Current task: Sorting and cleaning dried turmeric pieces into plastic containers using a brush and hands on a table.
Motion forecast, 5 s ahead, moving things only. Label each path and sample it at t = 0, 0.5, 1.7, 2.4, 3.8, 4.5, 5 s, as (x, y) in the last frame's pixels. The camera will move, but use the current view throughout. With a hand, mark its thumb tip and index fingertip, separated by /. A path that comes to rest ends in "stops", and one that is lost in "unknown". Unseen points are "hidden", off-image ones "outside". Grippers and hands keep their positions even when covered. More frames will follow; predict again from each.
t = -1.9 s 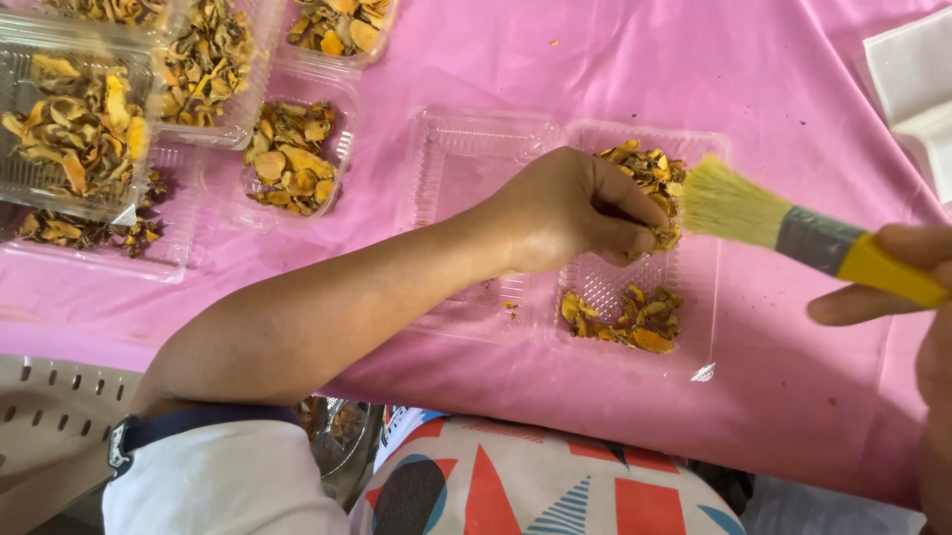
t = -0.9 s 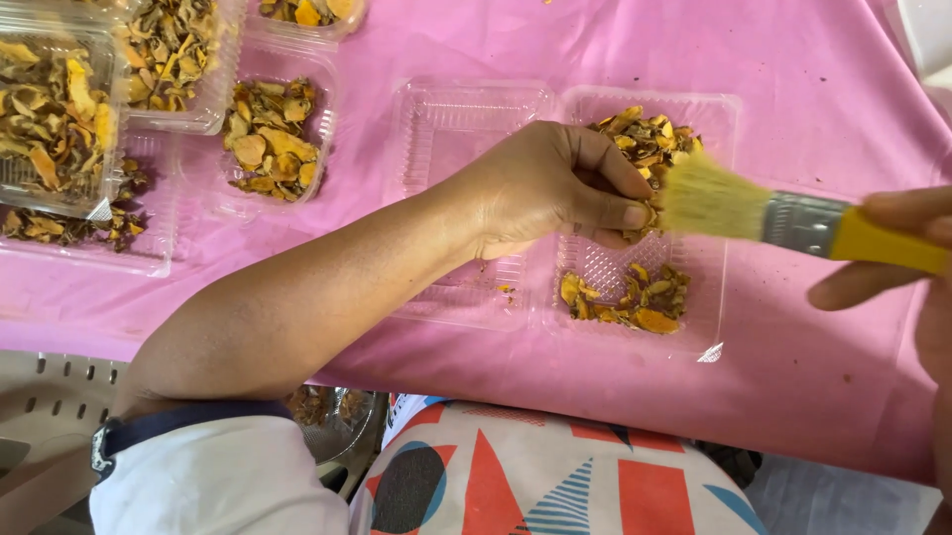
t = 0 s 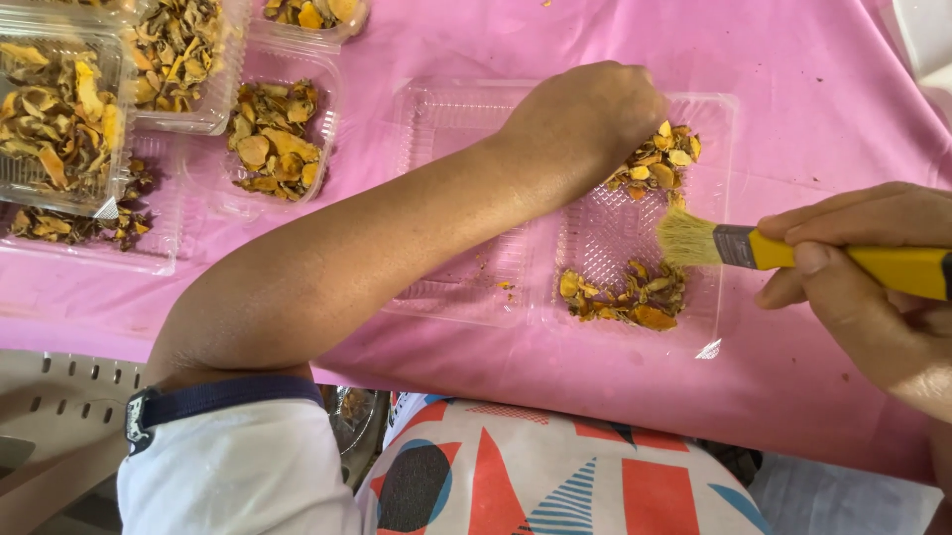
yellow paintbrush: (768, 250) (716, 223) (737, 189) (731, 193) (786, 204) (764, 253) (765, 237)
pinch of dried turmeric pieces: hidden hidden hidden hidden (623, 232) (628, 228) (633, 184)
left hand: (632, 138)/(610, 158) (616, 138)/(611, 155) (659, 260)/(661, 274) (648, 275)/(646, 289) (611, 231)/(624, 245) (635, 226)/(635, 216) (643, 190)/(638, 173)
right hand: (813, 239)/(782, 240) (722, 230)/(710, 221) (743, 184)/(732, 183) (741, 194)/(725, 195) (852, 223)/(833, 198) (832, 235)/(788, 230) (858, 247)/(830, 225)

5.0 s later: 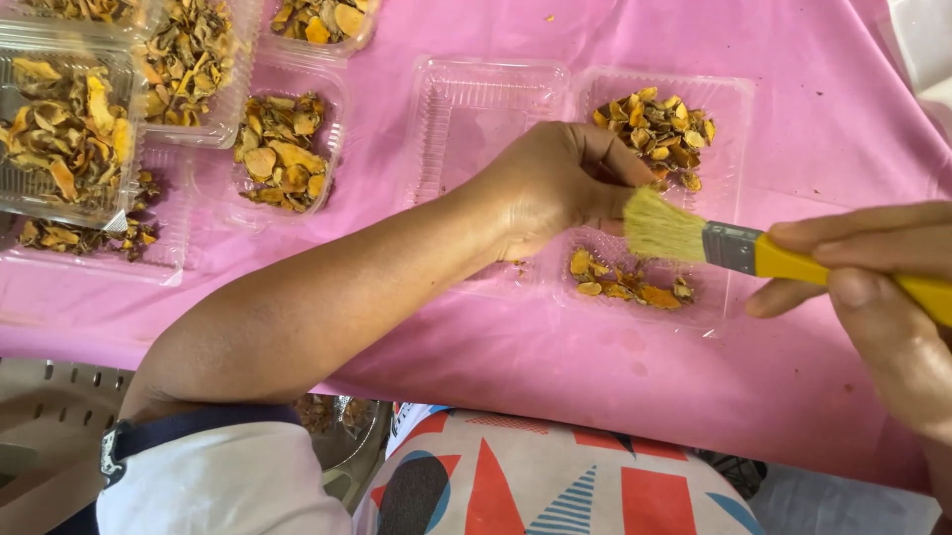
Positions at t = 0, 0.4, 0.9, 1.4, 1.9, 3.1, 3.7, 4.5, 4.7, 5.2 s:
yellow paintbrush: (776, 256) (805, 221) (839, 178) (758, 208) (753, 213) (746, 220) (742, 221) (804, 257) (805, 293) (744, 280)
pinch of dried turmeric pieces: (643, 199) (667, 122) hidden hidden hidden hidden hidden hidden hidden hidden
pinch of dried turmeric slices: hidden hidden hidden hidden hidden hidden (626, 297) (638, 228) (628, 215) (626, 205)
left hand: (652, 206)/(647, 189) (660, 130)/(667, 126) (610, 151)/(623, 169) (611, 282)/(615, 304) (649, 284)/(636, 303) (567, 286)/(589, 294) (585, 276)/(597, 288) (605, 236)/(631, 244) (605, 226)/(620, 235) (616, 221)/(637, 208)

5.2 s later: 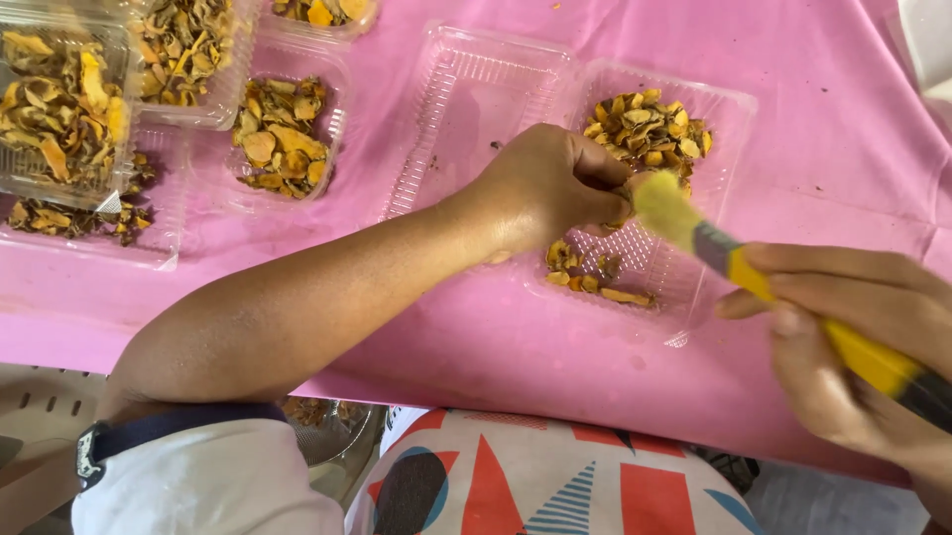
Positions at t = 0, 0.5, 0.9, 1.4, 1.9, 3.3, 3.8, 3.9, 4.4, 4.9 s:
yellow paintbrush: (750, 273) (753, 258) (756, 245) (730, 265) (742, 241) (743, 240) (747, 237) (750, 234) (748, 277) (755, 290)
pinch of dried turmeric slices: (631, 198) (646, 189) (652, 85) hidden hidden hidden hidden hidden hidden hidden
pinch of dried turmeric pieces: hidden hidden hidden hidden hidden hidden hidden hidden (621, 226) (618, 206)
left hand: (621, 214)/(642, 201) (635, 213)/(659, 181) (621, 101)/(658, 90) (611, 84)/(624, 111) (556, 253)/(594, 254) (554, 284)/(568, 311) (524, 284)/(545, 297) (526, 271)/(546, 289) (621, 240)/(623, 232) (623, 217)/(646, 201)

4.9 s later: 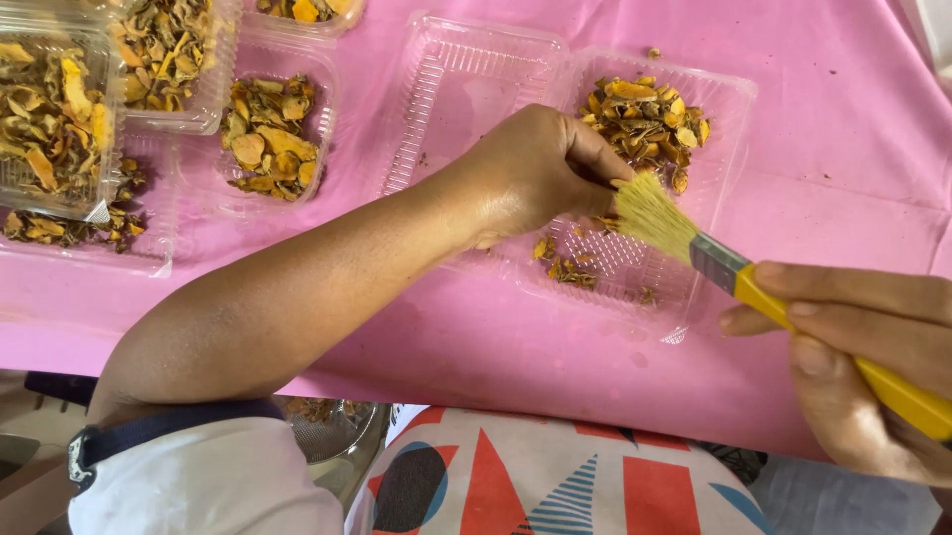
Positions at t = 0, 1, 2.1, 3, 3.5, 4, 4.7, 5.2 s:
yellow paintbrush: (759, 288) (743, 274) (755, 239) (754, 237) (748, 234) (787, 213) (842, 184) (796, 190)
pinch of dried turmeric pieces: (616, 202) (662, 98) hidden hidden hidden hidden hidden hidden
pinch of dried turmeric bits: hidden hidden hidden hidden hidden (623, 187) (677, 93) (674, 74)
left hand: (621, 213)/(645, 196) (644, 110)/(620, 113) (619, 285)/(640, 295) (566, 267)/(569, 290) (573, 272)/(588, 290) (615, 178)/(620, 169) (670, 115)/(694, 101) (659, 124)/(645, 132)
right hand: (797, 337)/(767, 297) (759, 291)/(743, 279) (763, 239)/(758, 238) stops

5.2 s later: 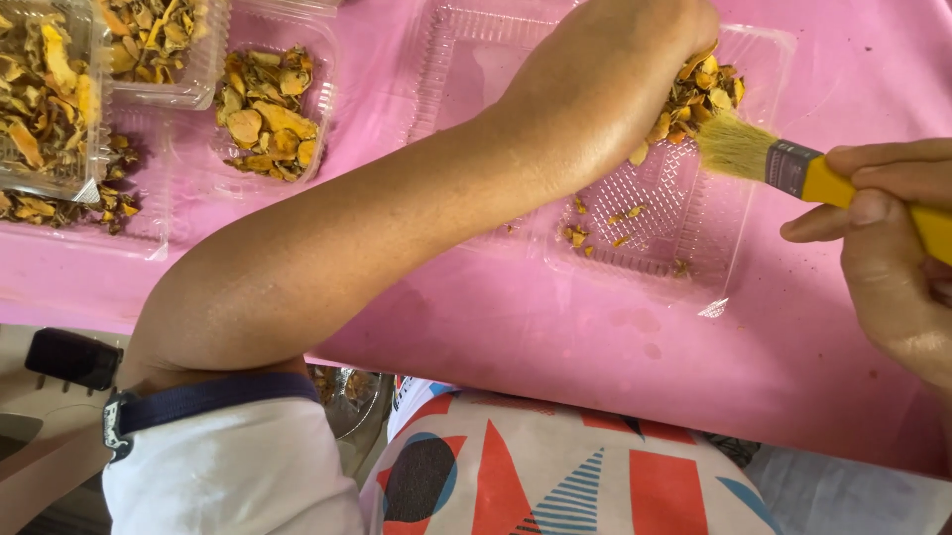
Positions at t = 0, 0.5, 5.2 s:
yellow paintbrush: (826, 181) (805, 192) (736, 226)
left hand: (683, 108)/(666, 116) (637, 177)/(623, 196) unknown
right hand: (880, 193)/(853, 175) (840, 199)/(815, 184) unknown

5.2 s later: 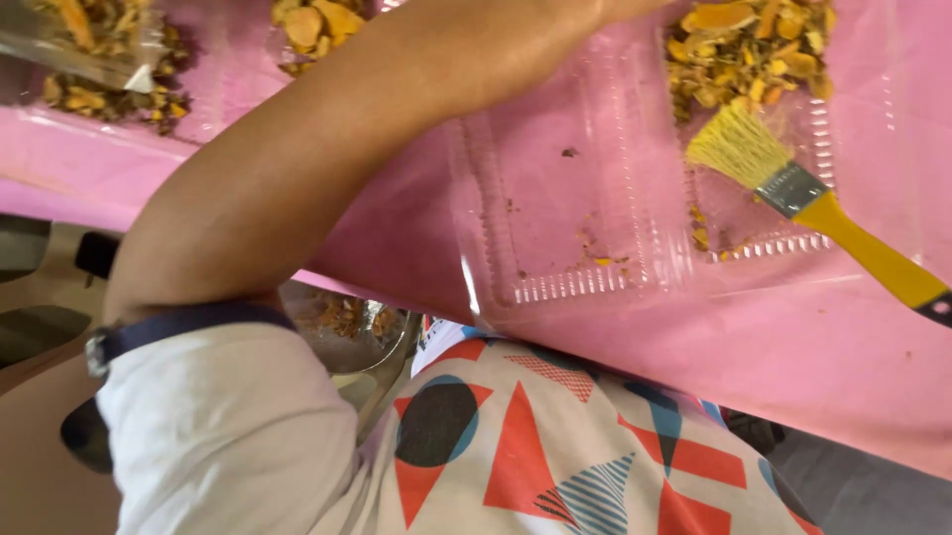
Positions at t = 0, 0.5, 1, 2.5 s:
yellow paintbrush: (821, 213) (821, 213) (821, 213) (917, 53)
clear clamshell container with turmeric: hidden hidden (663, 201) (886, 185)

